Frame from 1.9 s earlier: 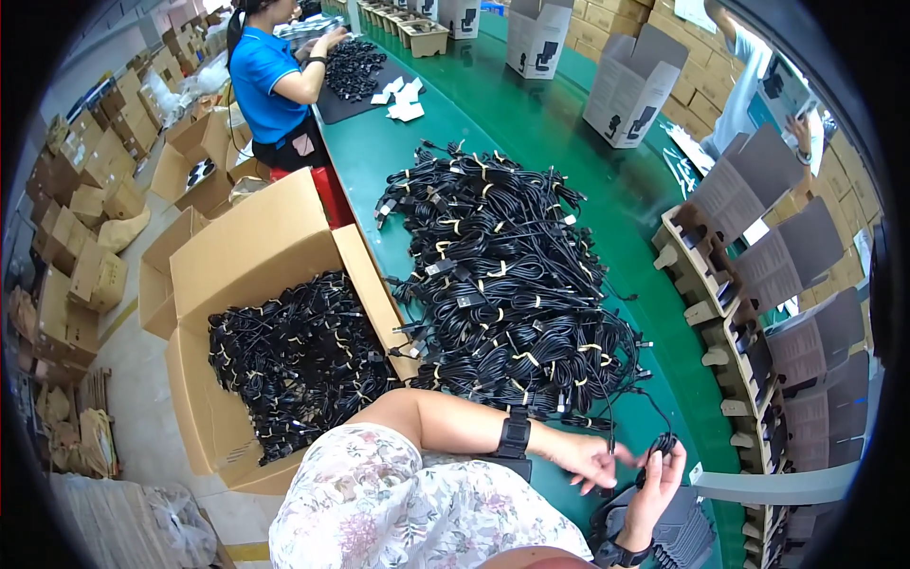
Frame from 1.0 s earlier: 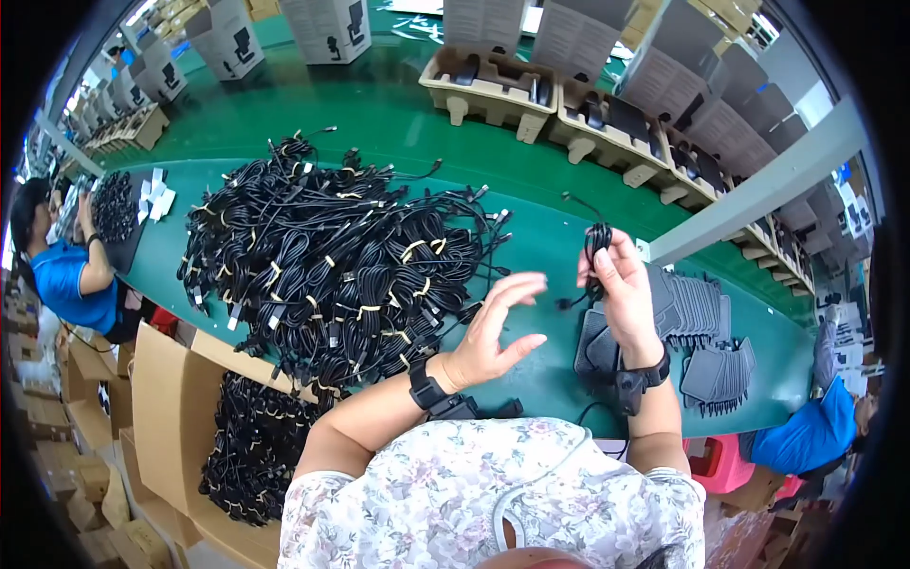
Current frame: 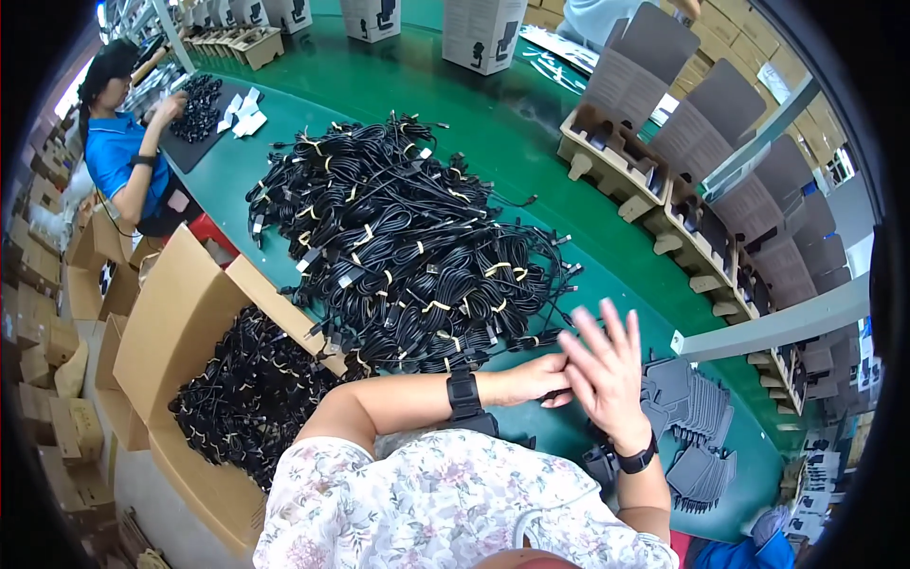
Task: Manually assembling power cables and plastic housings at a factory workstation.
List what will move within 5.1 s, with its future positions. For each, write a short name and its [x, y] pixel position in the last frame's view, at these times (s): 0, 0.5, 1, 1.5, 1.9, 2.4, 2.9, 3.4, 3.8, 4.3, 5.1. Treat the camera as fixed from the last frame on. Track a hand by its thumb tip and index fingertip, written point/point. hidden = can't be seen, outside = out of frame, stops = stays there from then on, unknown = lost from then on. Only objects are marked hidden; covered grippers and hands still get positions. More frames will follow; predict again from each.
coiled black USB cable: [563, 387] [639, 283] [696, 209] [689, 202] hidden hidden hidden hidden hidden hidden hidden
black mesh plastic panel: hidden [644, 423] [644, 423] [644, 423] [644, 423] [644, 423] [644, 423] [644, 423] [643, 418] [568, 385] [704, 202]
left hand: [580, 369]/[591, 381] [573, 349]/[582, 361] [570, 354]/[577, 358] [567, 354]/[573, 357] [556, 348]/[563, 348] [544, 339]/[549, 340] [546, 352]/[549, 345] [568, 365]/[574, 360] [563, 375]/[571, 369] [563, 388]/[579, 364] [568, 383]/[580, 359]
right hand: [577, 366]/[582, 327] [655, 305]/[655, 277] [694, 204]/[702, 208] [684, 196]/[685, 202] [676, 199]/[678, 202] [642, 201]/[668, 195] [669, 214]/[670, 210] [699, 271]/[719, 256] [645, 422]/[684, 391] [599, 382]/[610, 359] [723, 186]/[723, 179]

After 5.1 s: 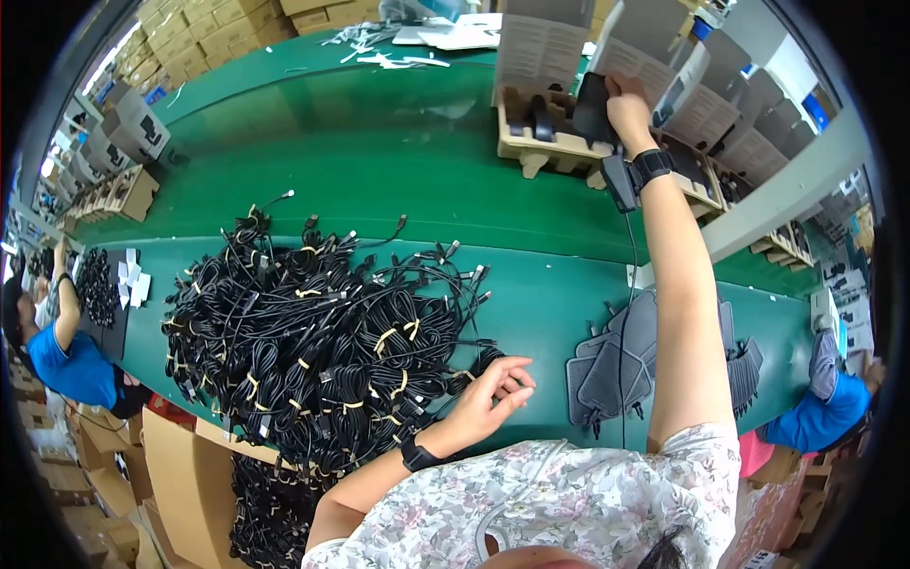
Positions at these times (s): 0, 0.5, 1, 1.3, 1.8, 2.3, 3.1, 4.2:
coiled black USB cable: hidden hidden [314, 286] [333, 278] [456, 280] [557, 340] [501, 385] [609, 114]
left hand: [525, 393]/[527, 361] [537, 386]/[536, 361] [544, 377]/[544, 357] [544, 374]/[544, 356] [533, 378]/[540, 352] [507, 377]/[484, 325] [523, 373]/[529, 380] [500, 370]/[505, 341]
right hand: [606, 80]/[603, 72] [504, 153]/[505, 142] [300, 283]/[292, 271] [331, 298]/[327, 276] [467, 319]/[452, 268] [574, 352]/[571, 323] [515, 400]/[489, 362] [613, 102]/[612, 100]

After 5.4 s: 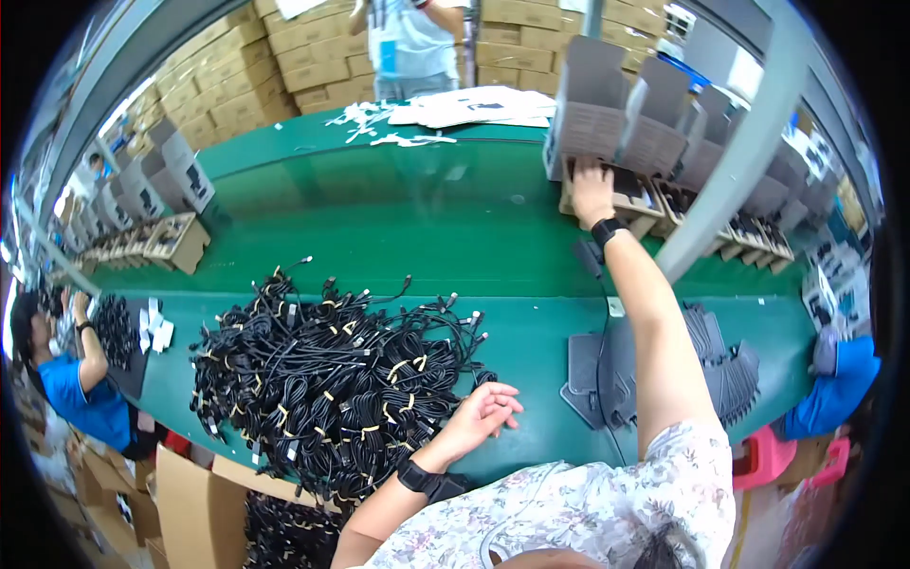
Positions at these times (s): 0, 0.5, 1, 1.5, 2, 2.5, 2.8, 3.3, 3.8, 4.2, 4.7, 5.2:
left hand: [508, 414]/[516, 397] [497, 410]/[503, 396] [494, 407]/[500, 391] [512, 479]/[526, 462] [523, 478]/[535, 469] [533, 487]/[544, 477] [537, 487]/[544, 478] [638, 475]/[655, 464] [668, 474]/[681, 477] [670, 473]/[673, 478] [670, 477]/[669, 479] [673, 482]/[674, 484]
right hand: [580, 186]/[580, 168] [522, 455]/[504, 443] [506, 447]/[497, 429] [578, 417]/[583, 389] [622, 475]/[625, 468] [628, 475]/[632, 469] [619, 473]/[625, 469] [611, 464]/[617, 462] [628, 523]/[632, 515] [596, 545]/[624, 543] [592, 545]/[615, 539] [605, 543]/[612, 537]

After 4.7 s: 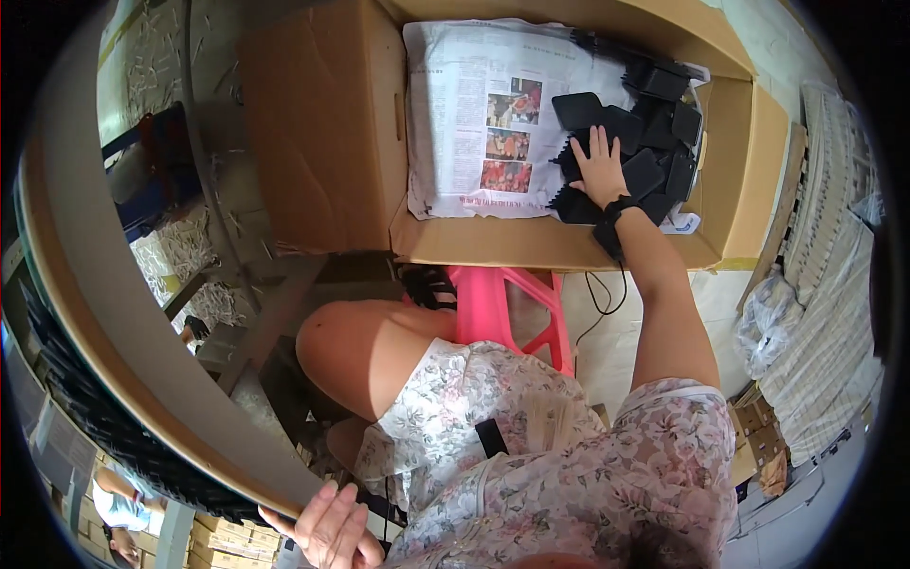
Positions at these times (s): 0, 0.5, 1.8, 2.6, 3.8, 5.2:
stack of black mesh plastic panels: [586, 178] [598, 163] hidden outside [279, 532] [250, 492]
left hand: [355, 522]/[361, 505] [364, 519]/[370, 505] [438, 525]/[354, 516] [365, 567]/[342, 544] [334, 531]/[293, 555] [381, 534]/[360, 543]
right hand: [575, 181]/[579, 136] [582, 138]/[574, 118] unknown

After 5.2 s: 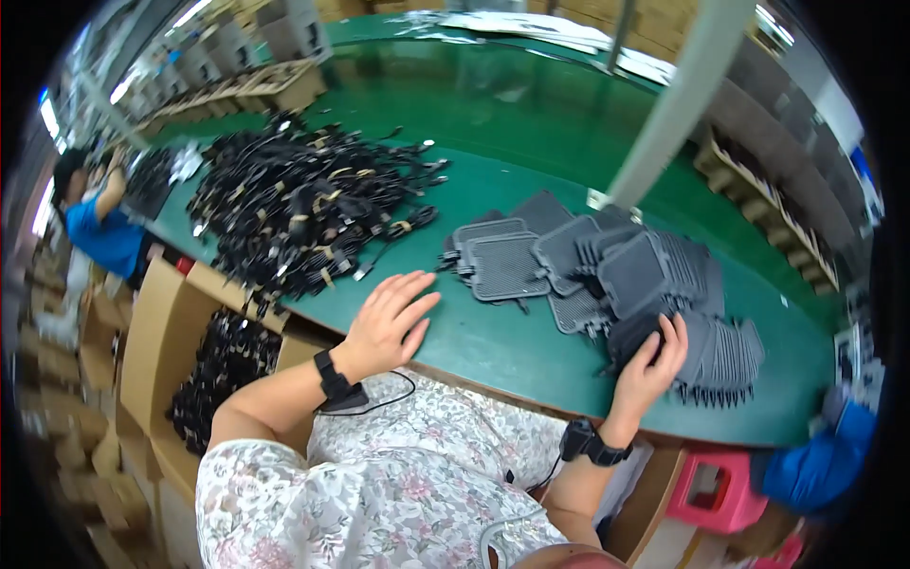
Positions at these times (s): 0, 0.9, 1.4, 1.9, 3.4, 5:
left hand: [423, 322]/[435, 294] [429, 326]/[435, 307] [443, 334]/[445, 313] [433, 340]/[439, 318] [465, 373]/[471, 359] [443, 336]/[454, 317]
right hand: [658, 336]/[665, 320] [497, 374]/[477, 368] [498, 339]/[486, 324] [490, 345]/[481, 333] [476, 343]/[465, 337] unknown

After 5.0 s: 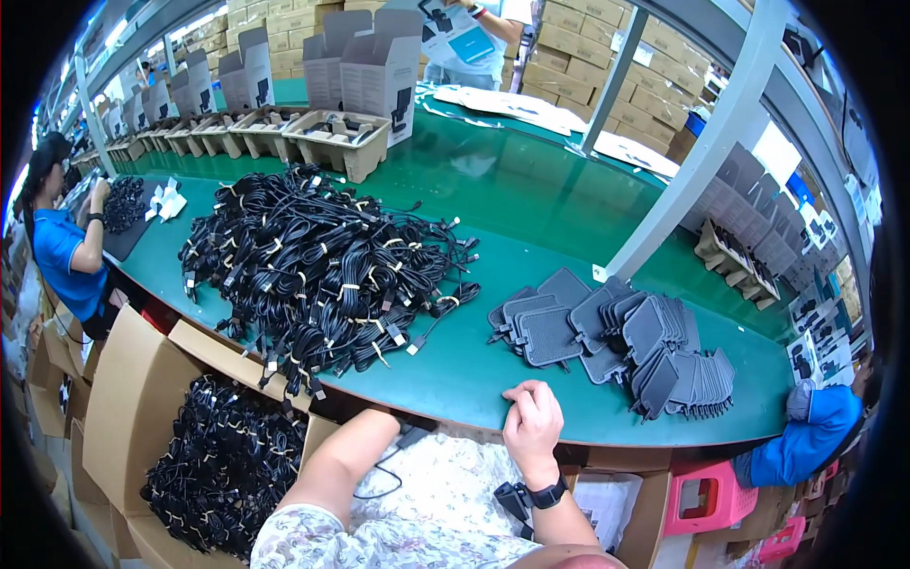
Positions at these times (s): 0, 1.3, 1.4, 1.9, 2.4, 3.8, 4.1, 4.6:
left hand: [468, 403]/[473, 385] [456, 356]/[461, 338] [453, 354]/[456, 337] [425, 371]/[424, 351] [432, 410]/[431, 396] outside outside outside

